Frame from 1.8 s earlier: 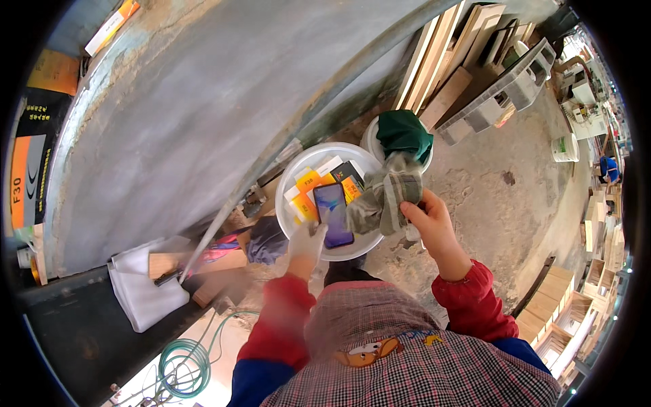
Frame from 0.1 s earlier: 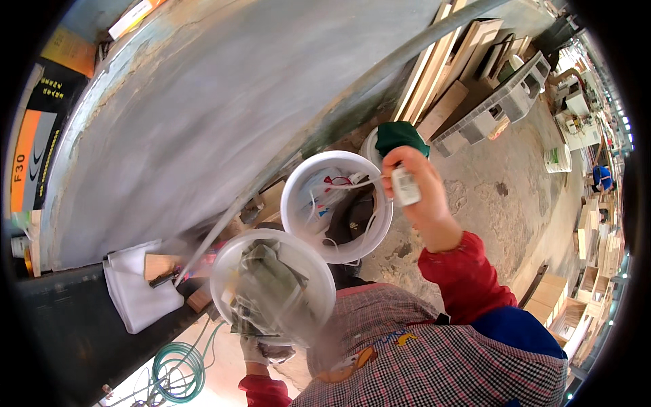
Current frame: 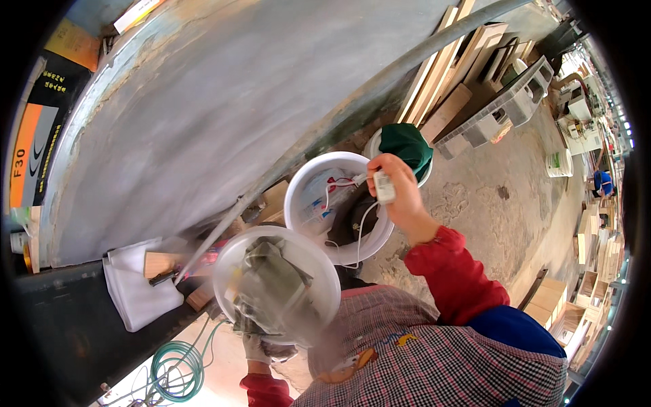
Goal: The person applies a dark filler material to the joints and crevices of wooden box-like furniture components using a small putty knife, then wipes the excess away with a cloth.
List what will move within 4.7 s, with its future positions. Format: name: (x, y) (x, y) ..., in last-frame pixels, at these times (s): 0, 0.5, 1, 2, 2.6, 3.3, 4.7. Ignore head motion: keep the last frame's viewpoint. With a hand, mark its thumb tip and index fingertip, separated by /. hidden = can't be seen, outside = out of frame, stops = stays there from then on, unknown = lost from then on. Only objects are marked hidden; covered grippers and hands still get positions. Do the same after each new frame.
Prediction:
green plaid cloth: (272, 288) (281, 269) (316, 221) (457, 276) hidden hidden hidden
round white plastic bucket tray: (276, 286) (286, 267) (319, 216) (460, 270) hidden hidden hidden
left hand: (261, 331)/(252, 313) (258, 312)/(253, 293) (274, 257)/(272, 243) (497, 253)/(499, 270) (520, 334)/(516, 331) (509, 373)/(504, 370) (523, 398)/(522, 396)
right hand: (389, 157)/(375, 164) (329, 234)/(327, 231) (383, 236)/(379, 232) (484, 313)/(483, 300) (525, 339)/(523, 333) (508, 376)/(506, 374) (536, 389)/(539, 384)

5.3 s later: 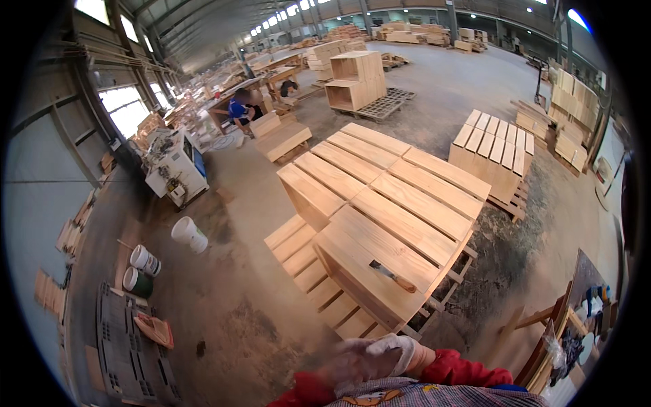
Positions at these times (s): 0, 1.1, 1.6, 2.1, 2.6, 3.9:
wooden-handled putty knife: (393, 277) (393, 277) (393, 277) (402, 287) (393, 291) (308, 373)
left hand: (366, 349)/(379, 350) (364, 364)/(364, 364) (384, 349)/(384, 360) (312, 205)/(319, 209) (311, 198)/(319, 203) (307, 369)/(319, 382)
right hand: (384, 342)/(340, 344) (284, 335)/(276, 309) (346, 298)/(346, 286) (407, 298)/(409, 285) (386, 306)/(393, 296) (292, 379)/(316, 390)

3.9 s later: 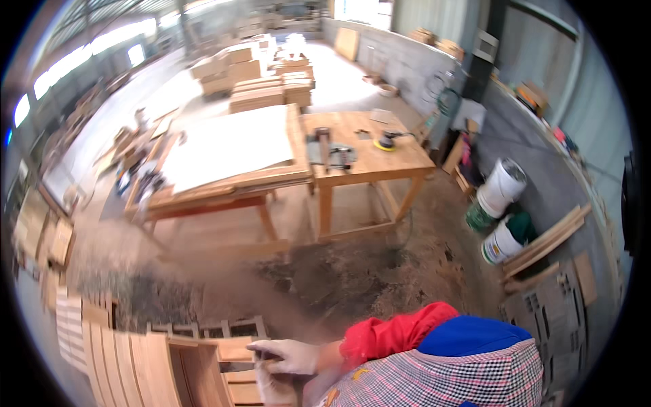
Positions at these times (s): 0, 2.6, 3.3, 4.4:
wooden-handled putty knife: (260, 361) (449, 165) (510, 281) outside
orange air blow gun with hose: hidden hidden (504, 234) outside
left hand: (258, 365)/(262, 347) (444, 162)/(444, 162) (509, 283)/(506, 286) outside

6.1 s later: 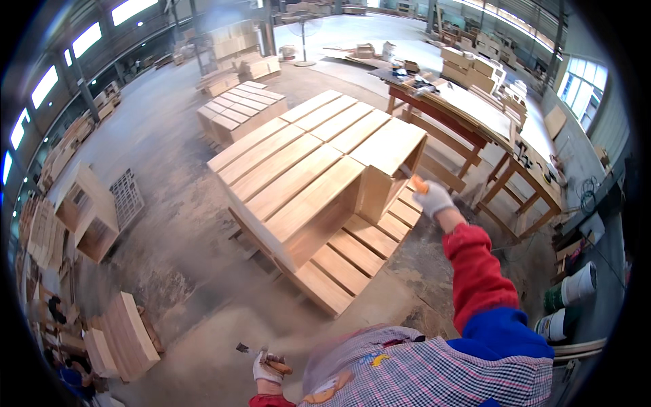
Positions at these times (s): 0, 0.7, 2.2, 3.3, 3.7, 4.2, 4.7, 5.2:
wooden-handled putty knife: (264, 359) (266, 367) (459, 320) (544, 238) (556, 203) (562, 197) (567, 193) (567, 203)
orange air blow gun with hose: (418, 184) (358, 206) (503, 372) hidden hidden (618, 184) (619, 183) hidden
left hand: (263, 348)/(265, 349) (264, 358)/(265, 358) (462, 322)/(462, 322) (546, 233)/(545, 234) (556, 200)/(557, 202) (558, 188)/(560, 192) (566, 190)/(567, 191) (567, 199)/(565, 200)
right hand: (415, 196)/(420, 194) (357, 215)/(366, 214) (502, 378)/(498, 373) unknown

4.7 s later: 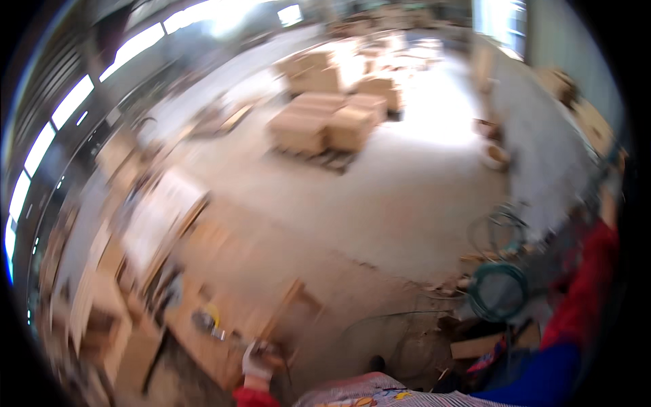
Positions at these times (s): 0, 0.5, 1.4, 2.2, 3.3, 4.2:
wooden-handled putty knife: (259, 349) (256, 372) outside outside (94, 326) (95, 323)
left hand: (256, 342)/(258, 346) (255, 365)/(257, 362) outside outside (101, 372)/(100, 369) (83, 357)/(86, 355)
right hand: (580, 169)/(583, 167) (495, 267)/(497, 266) outside outside (94, 332)/(95, 329) (94, 327)/(95, 325)

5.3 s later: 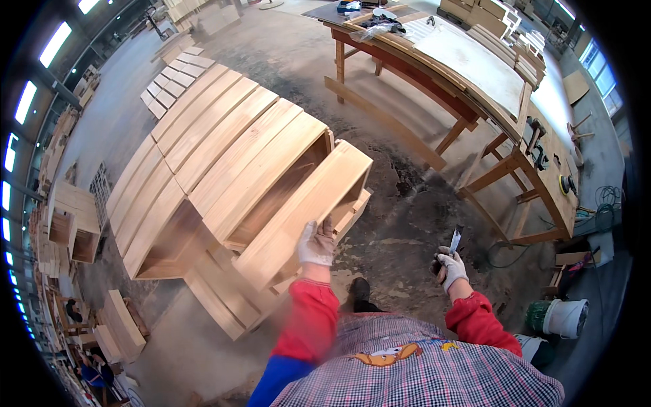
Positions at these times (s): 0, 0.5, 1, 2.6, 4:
wooden-handled putty knife: (450, 252) (428, 241) (316, 200) (401, 174) (377, 84)
wooden box frame: (158, 229) (158, 229) (158, 229) (127, 102) (249, 80)
left hand: (310, 222)/(312, 214) (313, 213)/(320, 209) (209, 282)/(213, 271) (62, 246)/(54, 201) (177, 160)/(165, 102)
right hand: (440, 256)/(442, 248) (417, 248)/(419, 240) (312, 220)/(311, 213) (391, 182)/(388, 178) (393, 119)/(383, 80)

